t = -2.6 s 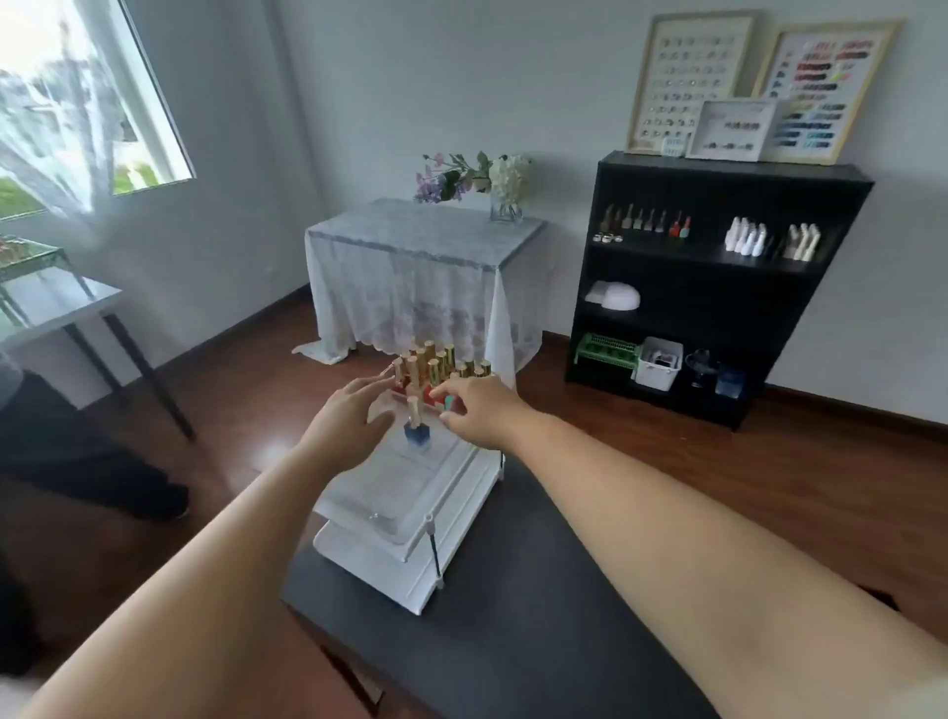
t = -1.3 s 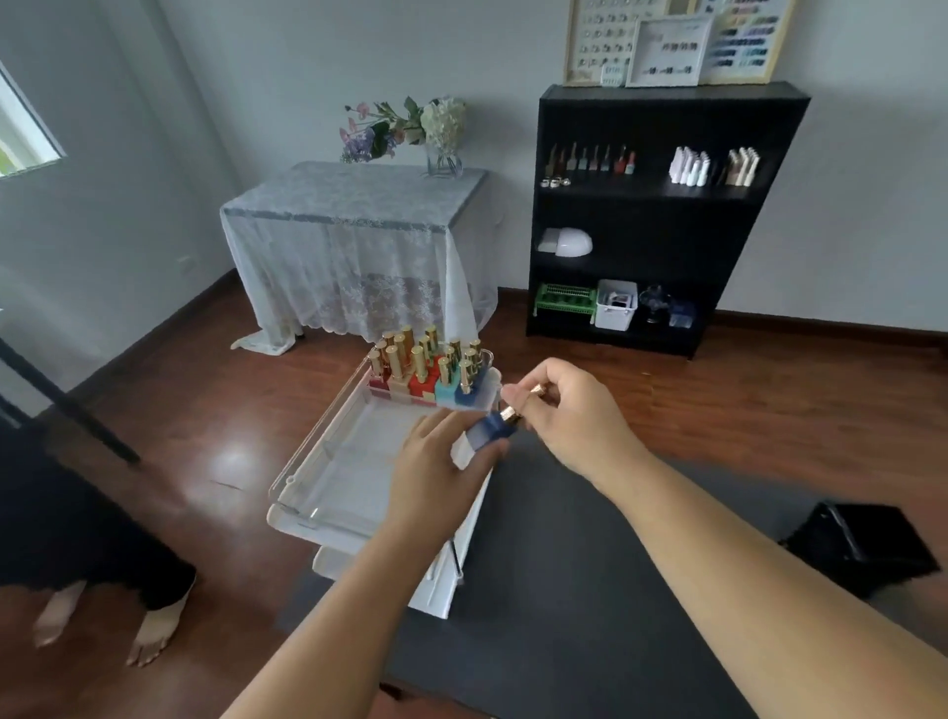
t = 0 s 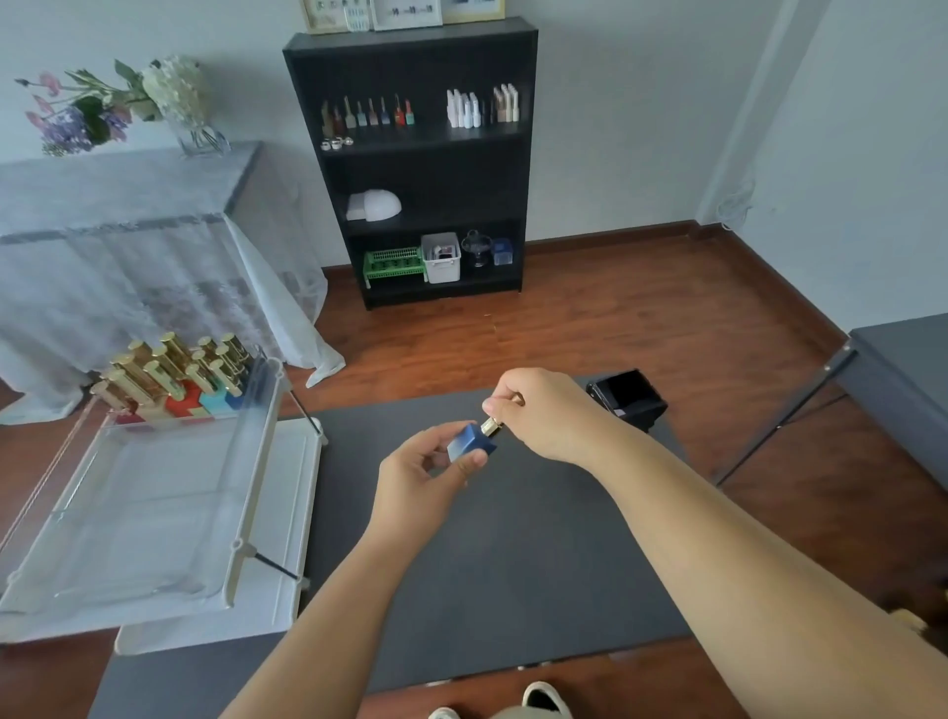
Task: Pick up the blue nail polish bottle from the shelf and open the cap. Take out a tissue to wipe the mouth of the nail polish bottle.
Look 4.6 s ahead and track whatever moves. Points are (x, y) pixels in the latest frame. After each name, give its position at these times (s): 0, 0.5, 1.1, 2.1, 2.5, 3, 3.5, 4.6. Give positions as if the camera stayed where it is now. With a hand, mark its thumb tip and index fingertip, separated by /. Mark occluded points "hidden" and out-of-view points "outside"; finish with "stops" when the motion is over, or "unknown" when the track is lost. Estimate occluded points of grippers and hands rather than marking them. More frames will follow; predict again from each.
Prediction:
blue nail polish bottle: (470, 443) (476, 451) (471, 454) (447, 475) (443, 496) (472, 461) (539, 414) (543, 413)
gold nail polish cap with brush: (499, 418) (511, 430) (524, 416) (504, 463) (507, 505) stops
left hand: (480, 451)/(475, 427) (488, 459)/(482, 433) (480, 460)/(473, 436) (457, 482)/(449, 469) (454, 498)/(445, 487) (480, 464)/(474, 452) (545, 421)/(540, 405) (548, 418)/(547, 401)
right hand: (491, 396)/(497, 416) (494, 418)/(503, 428) (520, 418)/(500, 413) (504, 480)/(496, 444) (508, 518)/(506, 468) (548, 506)/(541, 455) (639, 382)/(616, 392) (622, 430)/(640, 420)

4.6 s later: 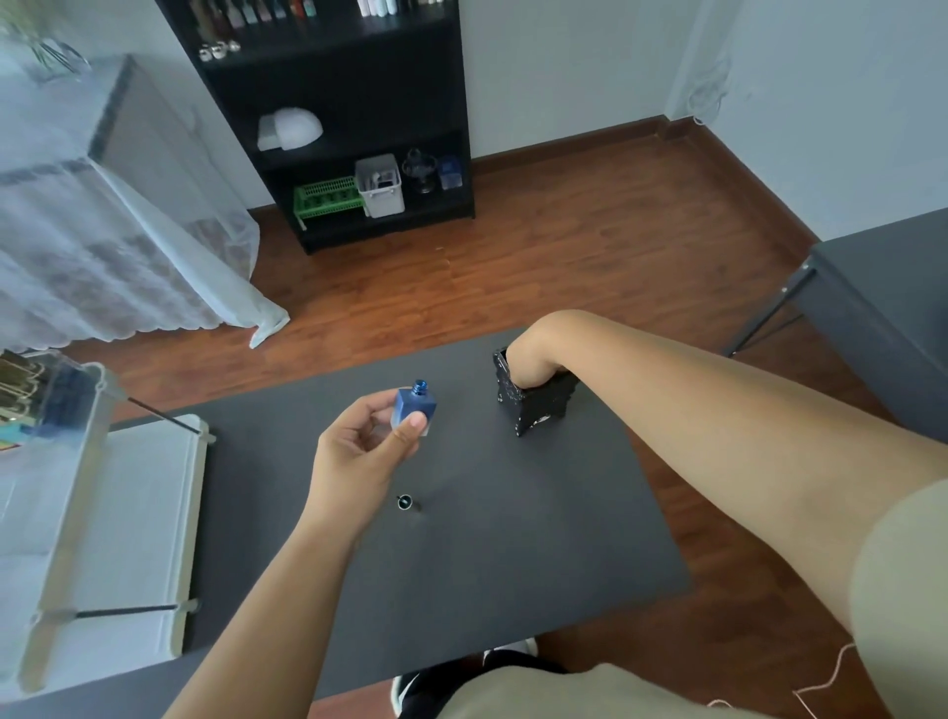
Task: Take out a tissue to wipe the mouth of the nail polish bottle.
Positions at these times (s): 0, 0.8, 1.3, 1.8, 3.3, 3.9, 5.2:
blue nail polish bottle: (413, 409) (418, 415) (413, 415) (421, 410) (381, 450) (343, 475) (362, 532)
small white square tissue: hidden hidden hidden (533, 357) (421, 421) (368, 469) (380, 513)
left hand: (418, 417)/(415, 396) (425, 423)/(420, 402) (422, 421)/(416, 402) (430, 418)/(426, 397) (391, 466)/(387, 436) (356, 488)/(353, 458) (375, 541)/(382, 508)
right hand: (530, 404)/(546, 394) (543, 370)/(550, 381) (555, 356)/(539, 366) (556, 343)/(529, 349) (440, 409)/(435, 417) (384, 449)/(356, 464) (378, 530)/(366, 502)

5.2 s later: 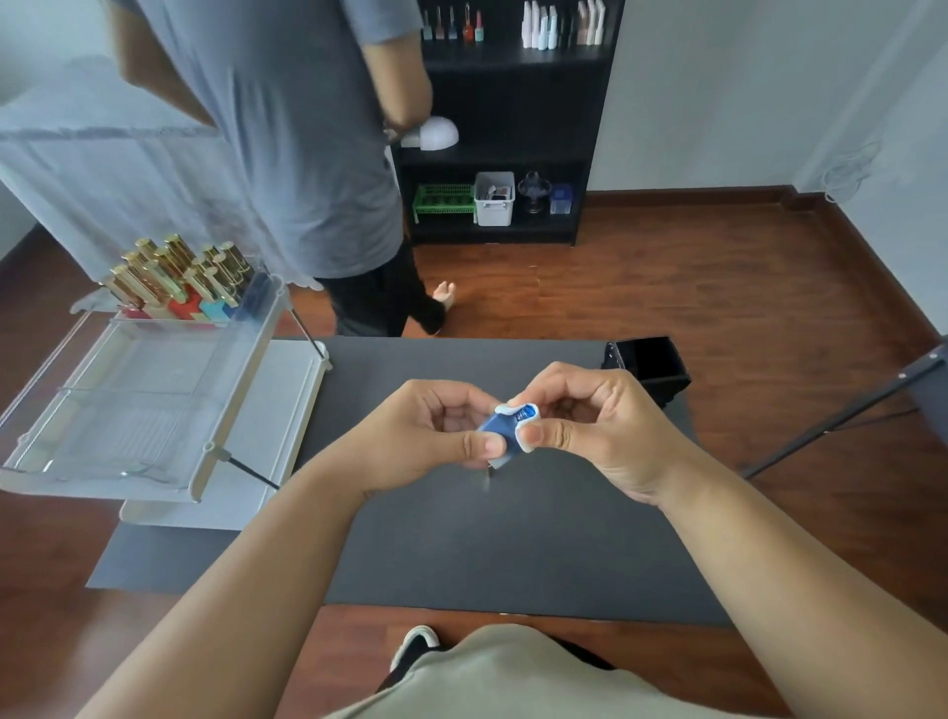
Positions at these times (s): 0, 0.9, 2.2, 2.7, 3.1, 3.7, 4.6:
blue nail polish bottle: (501, 434) (498, 400) (490, 413) (489, 434) (486, 439) (476, 421) (482, 429)
small white square tissue: (523, 421) (521, 384) (517, 393) (504, 415) (501, 417) (485, 398) (491, 403)
left hand: (512, 442)/(518, 422) (506, 419)/(488, 393) (501, 424)/(485, 387) (472, 418)/(499, 432) (483, 433)/(500, 426) (464, 425)/(454, 403) (480, 433)/(497, 416)
right hand: (520, 432)/(512, 410) (516, 393)/(513, 374) (519, 397)/(509, 381) (508, 414)/(495, 400) (506, 417)/(494, 402) (489, 396)/(486, 389) (505, 403)/(492, 400)

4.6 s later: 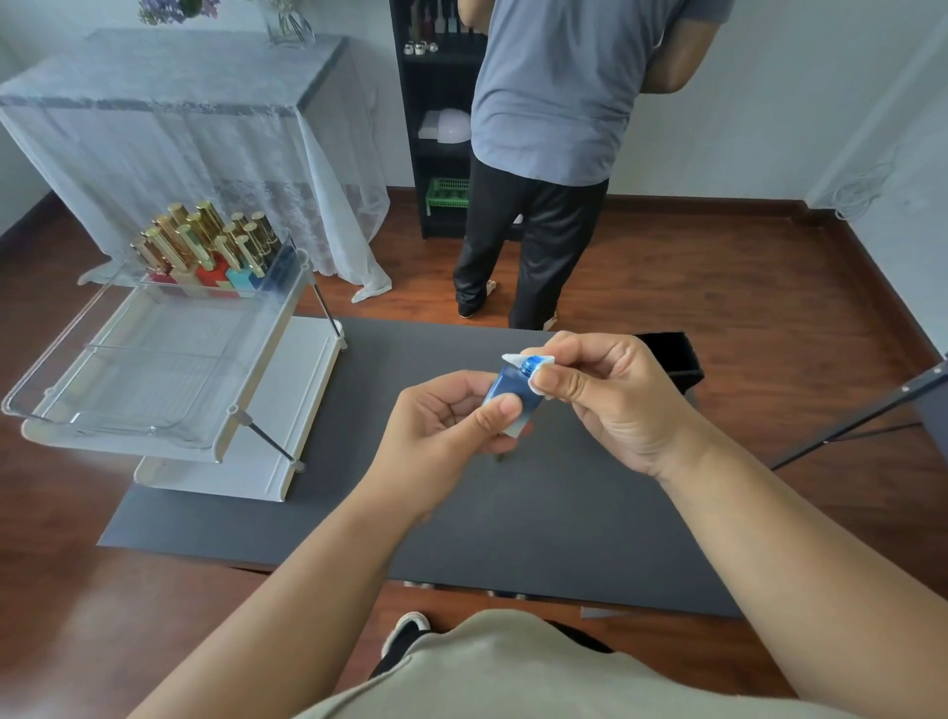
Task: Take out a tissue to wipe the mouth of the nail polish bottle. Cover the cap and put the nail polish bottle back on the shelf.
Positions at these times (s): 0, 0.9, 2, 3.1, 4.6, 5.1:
blue nail polish bottle: (512, 399) (488, 383) (444, 394) (432, 413) (444, 414) (451, 402)
gold nail polish cap with brush: (498, 447) (498, 447) (498, 447) (498, 366) (483, 397) (480, 370)
small white square tissue: (532, 368) (548, 410) (471, 494) stops
left hand: (512, 401)/(527, 388) (491, 385)/(497, 372) (442, 396)/(452, 387) (438, 419)/(432, 397) (463, 427)/(455, 393) (467, 413)/(460, 385)
right hand: (538, 374)/(524, 371) (552, 404)/(539, 397) (512, 464)/(511, 438) (508, 379)/(499, 354) (485, 396)/(471, 377) (491, 386)/(474, 337)

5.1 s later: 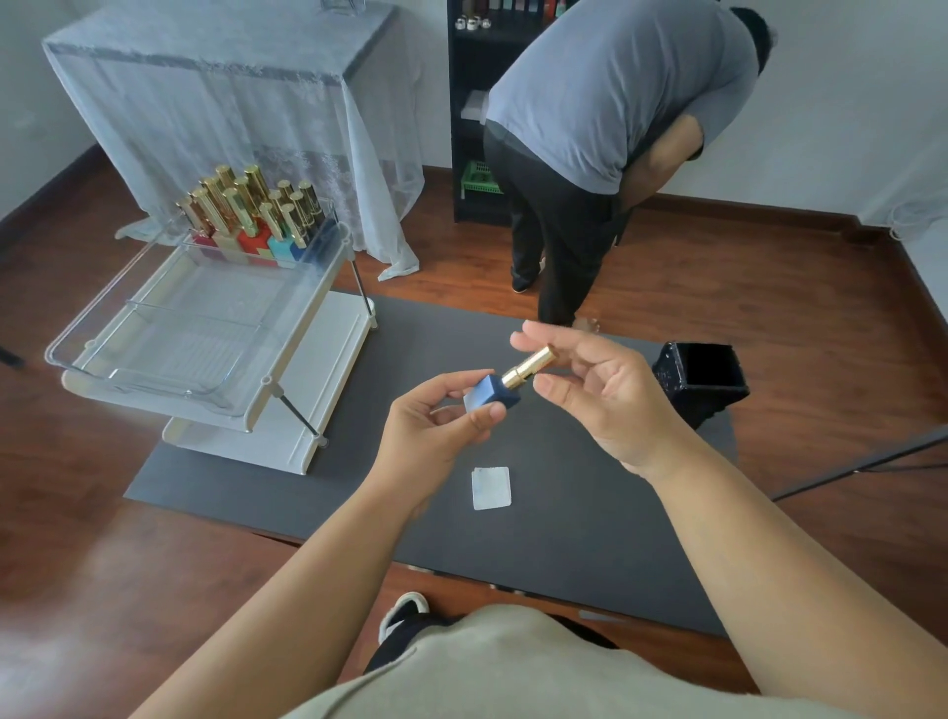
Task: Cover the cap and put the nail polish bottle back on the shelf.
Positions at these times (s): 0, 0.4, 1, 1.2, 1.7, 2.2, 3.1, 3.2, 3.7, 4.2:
blue nail polish bottle: (490, 396) (498, 396) (521, 403) (526, 405) (525, 413) (490, 401) (259, 244) (255, 254) (281, 277) (279, 274)
gold nail polish cap with brush: (529, 368) (535, 366) (564, 373) (567, 376) (564, 385) (531, 368) (266, 212) (261, 224) (281, 249) (280, 246)
left hand: (507, 409)/(501, 379) (515, 408)/(508, 377) (541, 419)/(535, 385) (543, 420)/(537, 386) (540, 427)/(538, 396) (506, 417)/(493, 379) (247, 333)/(248, 311) (240, 330)/(244, 309) stops
right hand: (533, 384)/(521, 331) (540, 378)/(542, 320) (569, 370)/(571, 341) (574, 378)/(588, 329) (572, 387)/(573, 342) (523, 360)/(533, 349) (262, 207)/(276, 195) (249, 219)/(261, 208) (272, 245)/(278, 236) (275, 257)/(276, 239)

